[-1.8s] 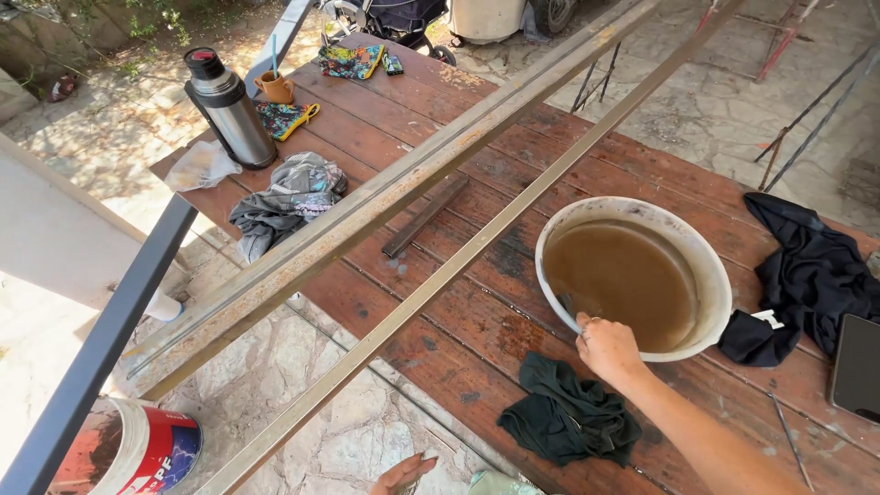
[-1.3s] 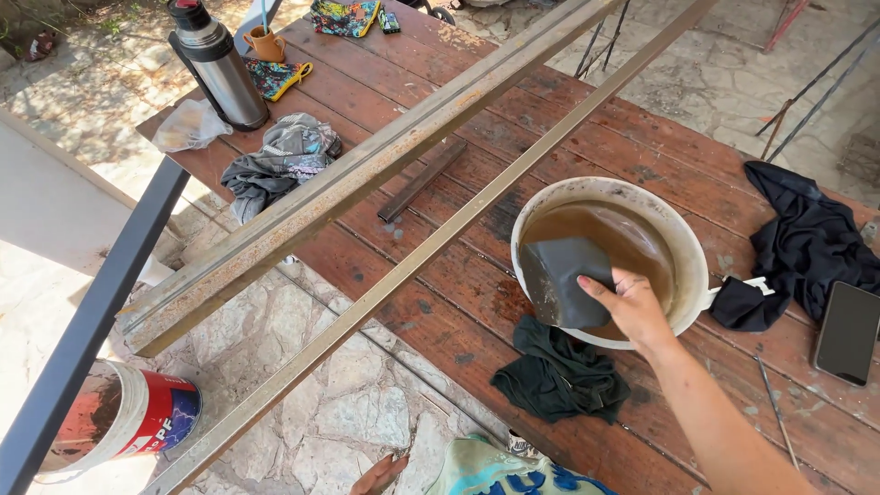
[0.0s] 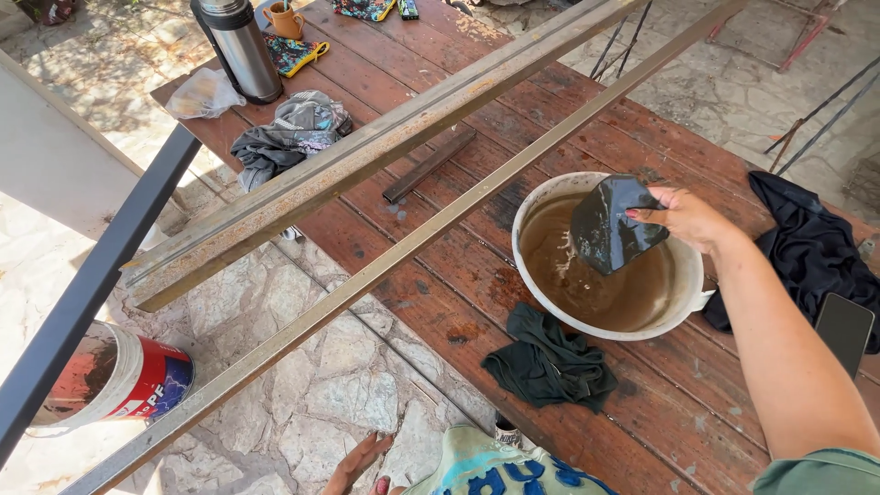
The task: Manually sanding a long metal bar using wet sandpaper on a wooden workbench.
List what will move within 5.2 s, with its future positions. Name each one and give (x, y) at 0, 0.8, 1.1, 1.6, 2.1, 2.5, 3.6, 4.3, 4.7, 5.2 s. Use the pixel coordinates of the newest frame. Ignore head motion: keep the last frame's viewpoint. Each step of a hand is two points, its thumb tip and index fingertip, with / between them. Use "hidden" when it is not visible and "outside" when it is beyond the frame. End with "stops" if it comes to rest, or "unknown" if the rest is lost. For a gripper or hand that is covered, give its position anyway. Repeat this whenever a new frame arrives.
black sandpaper sheet: (616, 224) (491, 213) (338, 289) (183, 398) (140, 451) (171, 436) (132, 450) outside outside outside
long thin metal bar: (459, 206) (459, 206) (459, 206) (459, 206) (263, 311) (290, 300) (187, 340) (156, 358) (156, 359) (182, 350)
left hand: (349, 459)/(381, 429) (315, 482)/(304, 452) outside outside outside outside outside outside outside outside
right hand: (632, 217)/(621, 201) (516, 229)/(509, 227) (344, 326)/(328, 298) (126, 436)/(170, 377) outside/(119, 451) outside/(160, 422) outside/(133, 442) outside outside outside

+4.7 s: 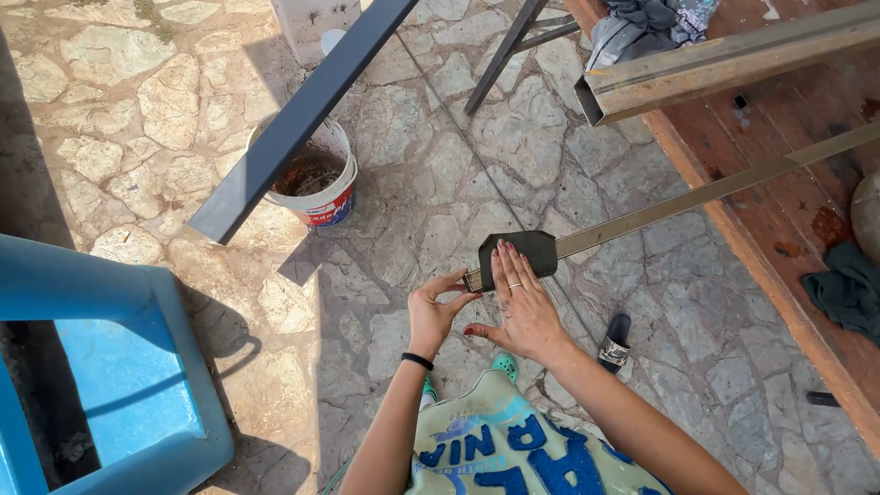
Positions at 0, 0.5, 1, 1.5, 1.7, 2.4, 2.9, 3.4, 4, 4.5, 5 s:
black sandpaper sheet: (517, 258) (505, 275) (503, 278) (499, 283) (517, 257) (549, 244) (524, 267) (499, 270) (527, 249) (498, 268) (502, 284)
long thin metal bar: (749, 177) (760, 178) (763, 178) (766, 178) (763, 178) (779, 173) (785, 172) (782, 172) (774, 172) (769, 176) (763, 178)
right hand: (463, 338)/(494, 255) (464, 359)/(479, 274) (461, 362)/(480, 278) (447, 366)/(463, 278) (463, 328)/(493, 250) (491, 310)/(529, 238) (485, 336)/(498, 254) (456, 340)/(465, 253) (480, 313)/(508, 236) (441, 320)/(470, 240) (454, 346)/(487, 266)

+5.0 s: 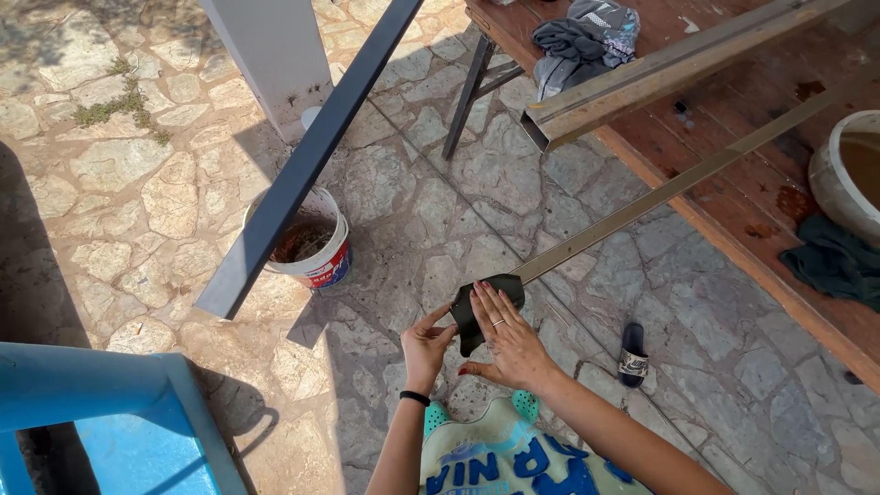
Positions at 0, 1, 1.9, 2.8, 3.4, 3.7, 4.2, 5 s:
black sandpaper sheet: (487, 308) (519, 264) (641, 218) (598, 244) (568, 234) (642, 208) (651, 205) (548, 267)
long thin metal bar: (704, 169) (718, 161) (731, 159) (726, 163) (731, 161) (729, 160) (727, 160) (735, 156)
right hand: (452, 376)/(470, 294) (469, 309)/(493, 242) (596, 250)/(627, 201) (555, 295)/(583, 232) (520, 260)/(550, 211) (597, 204)/(630, 179) (608, 214)/(646, 183) (501, 319)/(527, 244)

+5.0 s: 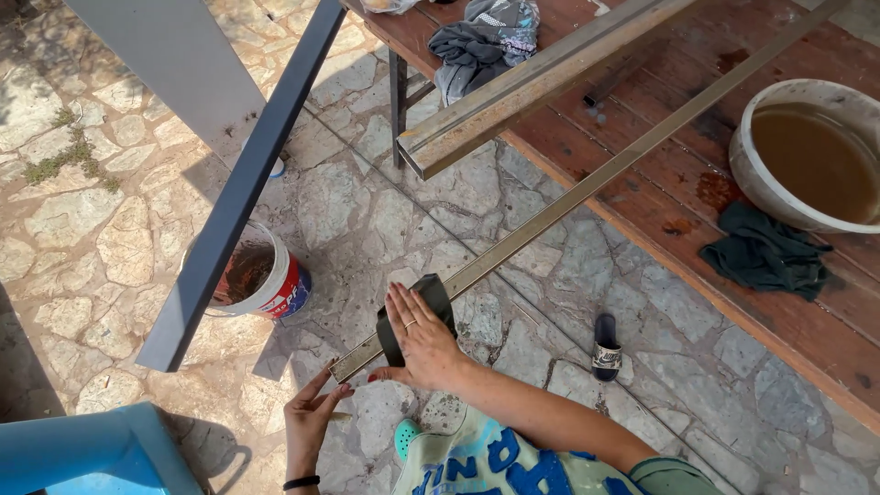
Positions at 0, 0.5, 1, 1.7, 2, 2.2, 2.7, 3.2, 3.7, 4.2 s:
black sandpaper sheet: (415, 315) (503, 240) (516, 244) (550, 212) (484, 269) (551, 212) (557, 209) (590, 188) (574, 194) (529, 218)
left hand: (346, 390)/(332, 367) (338, 374)/(329, 361) (333, 371)/(324, 363) (333, 372)/(323, 368) (356, 375)/(327, 364) (338, 378)/(321, 366) stops
right hand: (369, 377)/(386, 296) (453, 280)/(484, 220) (465, 295)/(499, 225) (512, 256)/(534, 199) (448, 330)/(461, 253) (513, 261)/(538, 199) (517, 251)/(544, 196) (548, 218)/(582, 171) (524, 225)/(561, 175) (479, 258)/(508, 198)

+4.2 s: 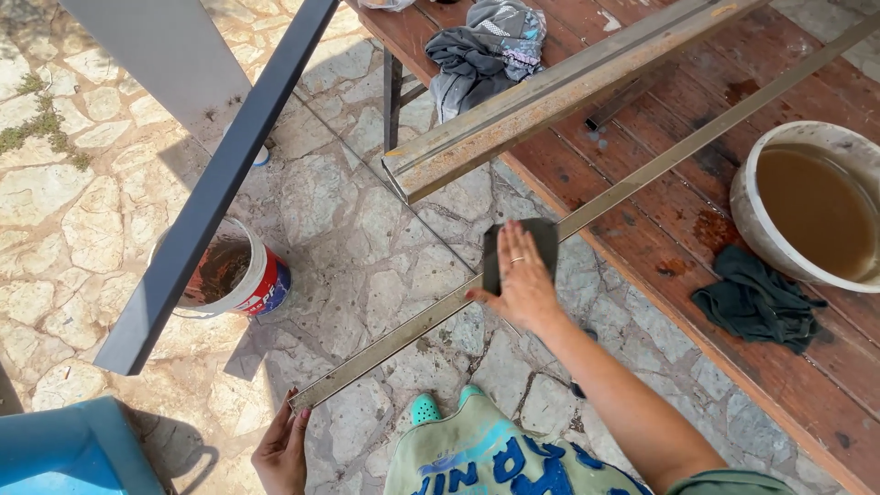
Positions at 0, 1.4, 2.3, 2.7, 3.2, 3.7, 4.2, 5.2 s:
black sandpaper sheet: (520, 253) (445, 309) (607, 209) (580, 232) (622, 198) (560, 240) (638, 182) (347, 416)
dark green rag: (756, 297) (756, 297) (756, 297) (756, 297) (756, 297) (756, 297) (745, 301) (675, 162)
long thin metal bar: (615, 195) (619, 203) (705, 169) (705, 169) (705, 169) (705, 169) (705, 169) (665, 181)
left hand: (308, 413)/(288, 393) (306, 415)/(289, 396) (473, 375)/(434, 341) (559, 340)/(539, 312) (569, 334)/(557, 303) (584, 272)/(558, 235) (646, 204)/(659, 167) (342, 435)/(308, 410)
right hand: (463, 292)/(499, 228) (417, 380)/(421, 298) (573, 258)/(583, 193) (545, 295)/(566, 220) (579, 239)/(608, 182) (592, 261)/(606, 214) (742, 298)/(792, 296) (676, 175)/(686, 154)

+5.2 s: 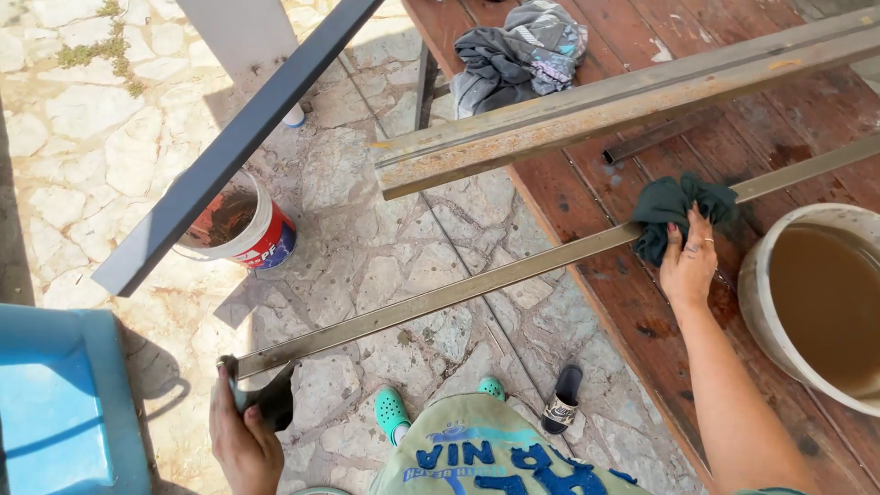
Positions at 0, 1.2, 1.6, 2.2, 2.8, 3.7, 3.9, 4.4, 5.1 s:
black sandpaper sheet: (261, 393) hidden hidden (508, 323) (762, 330) (821, 308) (819, 306) (818, 311) (803, 305)
dark green rag: (681, 213) (218, 420) (550, 233) (746, 404) (712, 404) stops
long thin metal bar: (626, 232) (620, 230) (620, 230) (620, 230) (620, 230) (607, 225) (618, 230) (625, 240) (658, 256)
right hand: (674, 228)/(691, 208) (179, 469)/(153, 452) (563, 261)/(570, 238) (701, 366)/(707, 349) (825, 350)/(825, 354) (770, 317)/(778, 309) (766, 316)/(780, 307) (760, 314)/(793, 305) (765, 318)/(808, 295)

